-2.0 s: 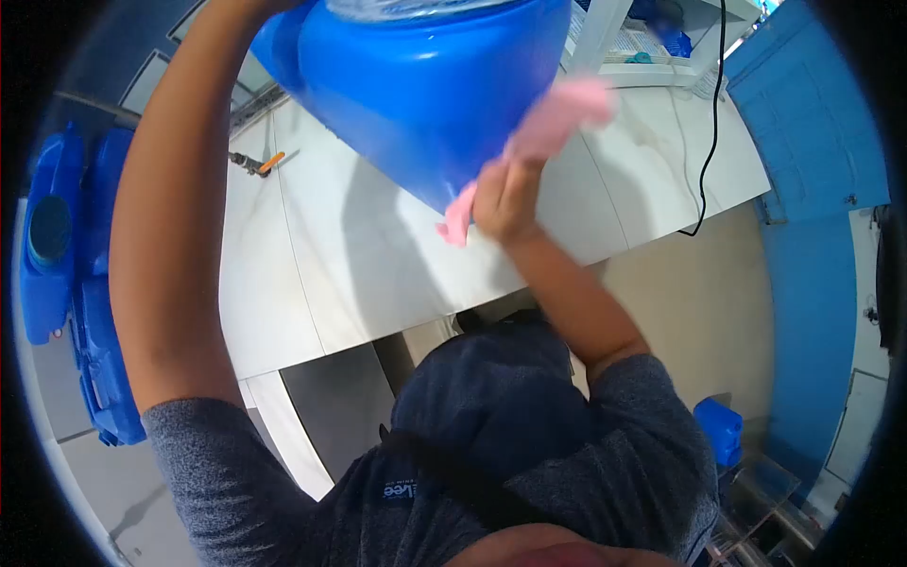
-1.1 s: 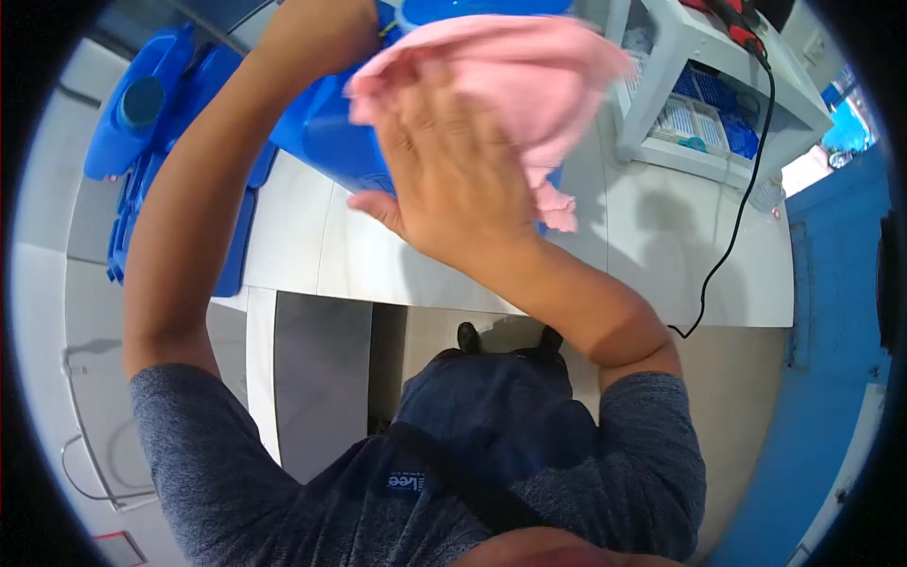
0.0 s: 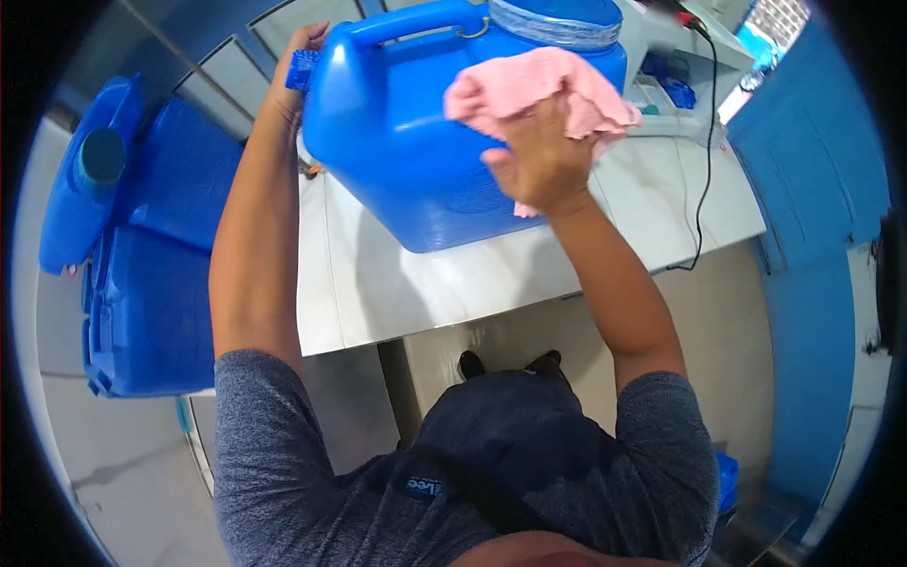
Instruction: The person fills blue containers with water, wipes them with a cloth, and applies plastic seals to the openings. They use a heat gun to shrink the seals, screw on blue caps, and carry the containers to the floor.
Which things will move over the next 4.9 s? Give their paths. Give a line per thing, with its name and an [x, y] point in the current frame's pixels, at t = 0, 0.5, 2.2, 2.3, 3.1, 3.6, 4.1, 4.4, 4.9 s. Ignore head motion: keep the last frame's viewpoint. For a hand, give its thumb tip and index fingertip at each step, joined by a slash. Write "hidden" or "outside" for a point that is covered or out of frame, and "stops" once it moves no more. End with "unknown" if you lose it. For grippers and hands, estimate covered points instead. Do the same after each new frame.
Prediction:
blue water container with sealed blue lid: [432, 128] [420, 153] [412, 140] [409, 145] [396, 373] [510, 420] [581, 355] [661, 296] [717, 269]
pink cloth: [539, 88] [561, 130] [759, 48] hidden hidden hidden hidden hidden hidden
left hand: [320, 23]/[354, 36] [327, 107]/[377, 95] outside/[455, 32] [483, 34]/[446, 49] [614, 494]/[591, 486] [560, 444]/[549, 437] [627, 359]/[615, 345] [713, 298]/[709, 297] [728, 276]/[727, 275]
right hand: [488, 148]/[497, 98] [535, 181]/[546, 136] outside [755, 23]/[752, 17] [587, 366]/[529, 332] [596, 378]/[595, 358] [719, 487]/[721, 489] [677, 492]/[673, 497] [719, 433]/[711, 438]

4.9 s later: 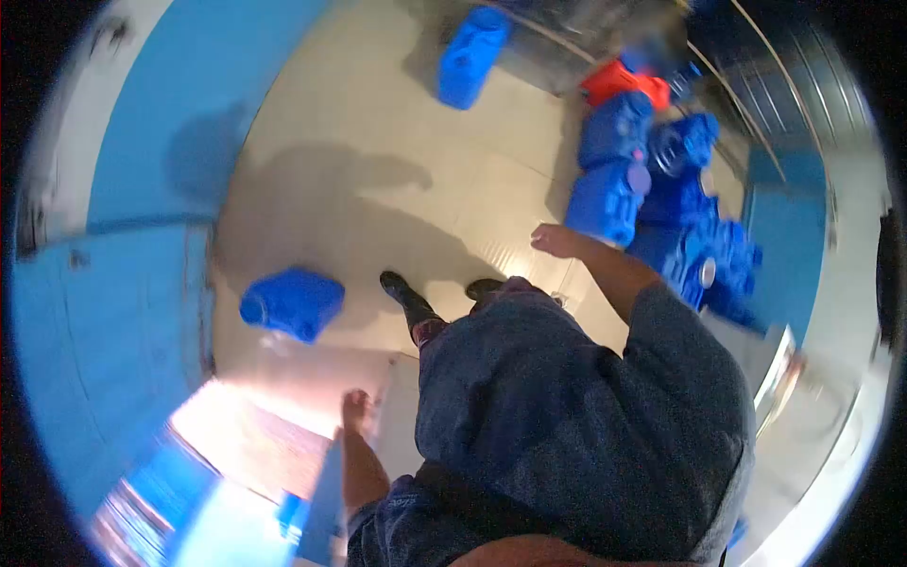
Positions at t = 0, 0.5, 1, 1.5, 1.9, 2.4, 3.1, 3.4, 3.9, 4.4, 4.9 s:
blue water container with blue lid: [472, 57] [472, 57] [472, 57] [472, 57] [472, 57] [495, 60] [617, 107] [646, 96] [664, 104] hidden hidden
blue water container with red markings: [607, 203] [607, 203] [607, 203] [607, 203] [607, 203] [607, 203] [609, 227] [625, 244] [639, 181] [535, 354] outside
large purple-blue lid: [638, 179] [638, 179] [638, 179] [638, 179] [638, 179] [638, 179] [634, 215] [640, 214] [676, 149] [659, 379] outside
left hand: [364, 389]/[365, 391] [284, 241]/[281, 240] [408, 105]/[407, 101] [375, 121]/[371, 120] [446, 71]/[444, 63] [509, 74]/[497, 67] [598, 125]/[592, 116] [610, 128]/[603, 114] [538, 182]/[520, 170] [482, 481]/[465, 485] outside
right hand: [533, 245]/[535, 237] [522, 314]/[529, 311] [550, 238]/[552, 245] [527, 306]/[528, 314] [551, 329]/[548, 337] [621, 246]/[626, 245] [626, 236]/[629, 241] [640, 237]/[642, 243] [688, 190]/[687, 185] [630, 312]/[607, 292] outside

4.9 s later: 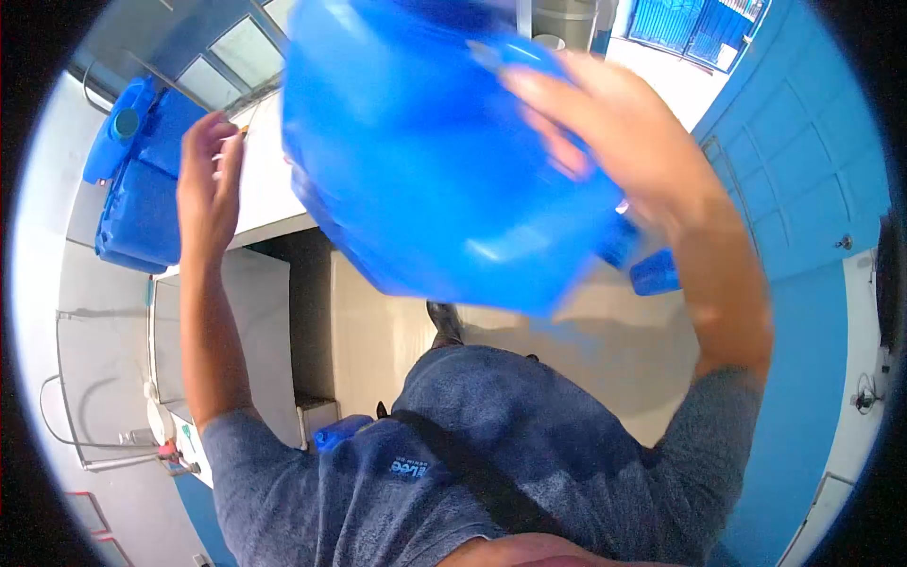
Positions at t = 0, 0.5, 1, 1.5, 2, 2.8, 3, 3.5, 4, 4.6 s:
blue water container with red markings: [446, 163] [245, 87] [258, 65] [251, 72] stops
large purple-blue lid: [453, 11] [229, 37] stops
blue plastic shrink seal: hidden hidden hidden hidden [346, 52] [341, 38] [333, 62] [317, 58] [198, 104] [211, 75]
left hand: [257, 142]/[241, 115] [217, 116]/[208, 88] [239, 69]/[225, 54] [250, 71]/[209, 65] [335, 52]/[348, 57] [315, 49]/[321, 34] [329, 58]/[332, 53] [308, 58]/[308, 56] [194, 105]/[193, 110] [220, 74]/[207, 64]
right hand: [512, 87]/[522, 113] [275, 78]/[276, 76] [492, 27]/[495, 28] [493, 12]/[497, 16] [359, 53]/[352, 43] [347, 35]/[340, 44] [341, 54]/[344, 63] [322, 56]/[330, 59] outside outside

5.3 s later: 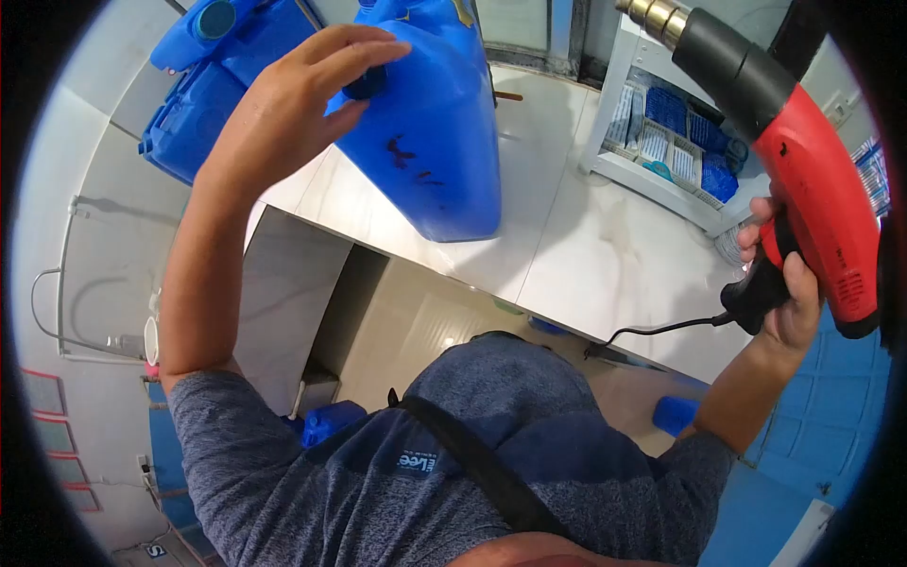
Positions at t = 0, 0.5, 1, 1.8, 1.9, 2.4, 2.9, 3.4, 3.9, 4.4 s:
blue water container with red markings: [425, 128] [425, 128] [425, 128] [425, 128] [425, 128] [401, 115] [396, 142] [449, 122] [398, 125] [351, 55]
large purple-blue lid: outside outside outside outside outside [408, 31] [349, 70] [586, 199] [546, 165] [551, 176]
blue plastic shrink seal: [364, 79] [361, 77] [361, 77] [361, 77] [361, 77] [386, 108] [409, 137] [430, 164] [463, 228] [414, 83]
red and black heat gun: [801, 177] [643, 177] [641, 168] [714, 26] [680, 14] [748, 96] stops
left hand: [357, 96]/[386, 45] [330, 94]/[366, 30] [306, 107]/[327, 40] [380, 92]/[377, 53] [386, 30]/[355, 6] [304, 41]/[333, 12] outside/[344, 17] [574, 200]/[570, 151] [537, 192]/[538, 169] [453, 119]/[457, 102]
right hand: [791, 255]/[777, 180] [642, 267]/[614, 200] [641, 257]/[613, 187] [718, 53]/[724, 45] [707, 51]/[716, 39] [596, 114]/[600, 77] [551, 192]/[551, 167] [621, 155]/[581, 181] [523, 186]/[552, 160] [536, 201]/[566, 144]

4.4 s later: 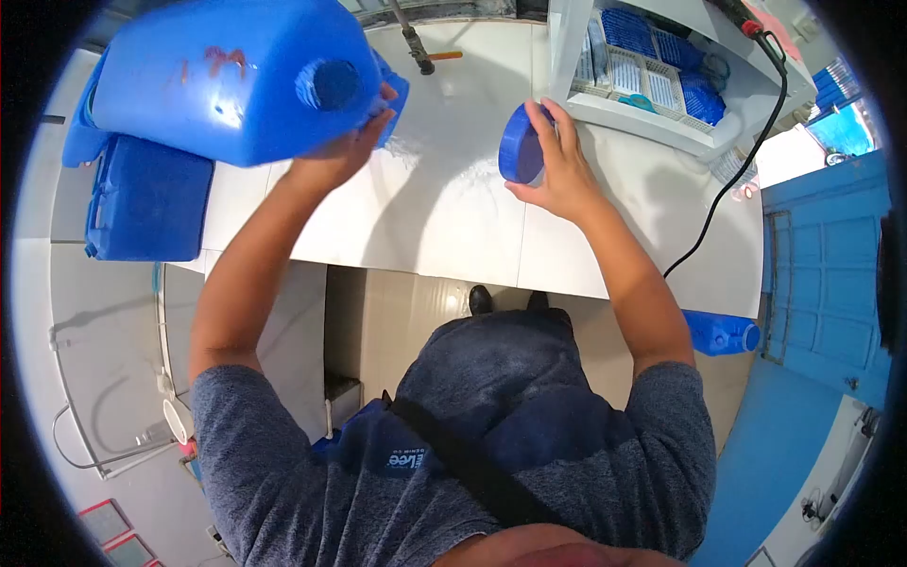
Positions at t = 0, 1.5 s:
blue water container with red markings: [241, 82] [325, 94]
large purple-blue lid: [522, 143] [535, 182]
left hand: [386, 114]/[385, 93] [383, 196]/[395, 220]
right hand: [512, 178]/[533, 105] [629, 74]/[637, 66]

